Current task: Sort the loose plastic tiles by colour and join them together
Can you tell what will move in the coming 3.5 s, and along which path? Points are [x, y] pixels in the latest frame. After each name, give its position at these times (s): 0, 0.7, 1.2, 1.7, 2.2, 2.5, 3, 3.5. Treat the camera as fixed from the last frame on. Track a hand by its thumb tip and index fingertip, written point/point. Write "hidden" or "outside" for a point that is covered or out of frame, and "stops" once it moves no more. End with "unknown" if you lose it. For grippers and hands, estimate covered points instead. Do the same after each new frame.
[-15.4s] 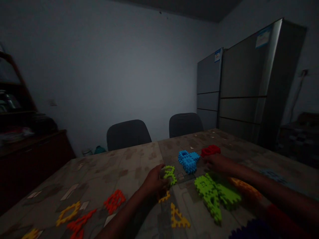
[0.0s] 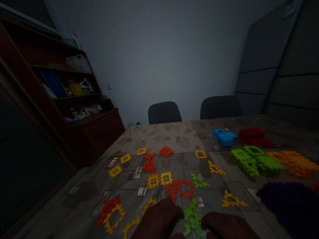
green triangular tile: [199, 181] [199, 181] [195, 180] [202, 189] hidden hidden hidden hidden
left hand: outside/[183, 220] [193, 226]/[191, 223] [197, 218]/[194, 212] [192, 224]/[193, 212] [172, 208]/[179, 206] [178, 224]/[191, 210] [174, 211]/[183, 202] [173, 210]/[183, 204]

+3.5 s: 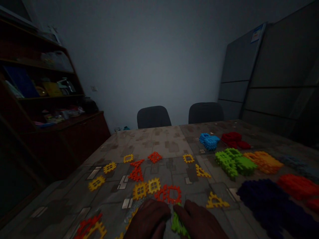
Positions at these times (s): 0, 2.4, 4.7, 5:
left hand: [161, 220]/[171, 213] [123, 189]/[134, 186] unknown

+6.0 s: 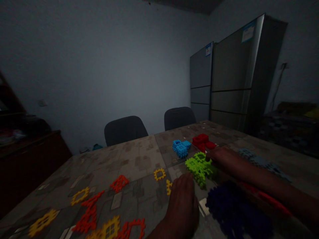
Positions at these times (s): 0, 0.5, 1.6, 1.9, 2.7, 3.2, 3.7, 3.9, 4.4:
left hand: [192, 201]/[195, 175] [196, 196]/[195, 171] [191, 190]/[193, 165] [190, 186]/[192, 164] [188, 193]/[191, 169] [188, 192]/[189, 170] [188, 191]/[191, 169] [189, 188]/[190, 166] [190, 184]/[192, 163]
right hand: [214, 162]/[209, 166] [210, 167]/[203, 167] [209, 167]/[203, 166] [215, 161]/[207, 164] [217, 164]/[210, 157] [209, 174]/[203, 152] [213, 174]/[205, 152] [212, 174]/[205, 152] [213, 162]/[208, 146]

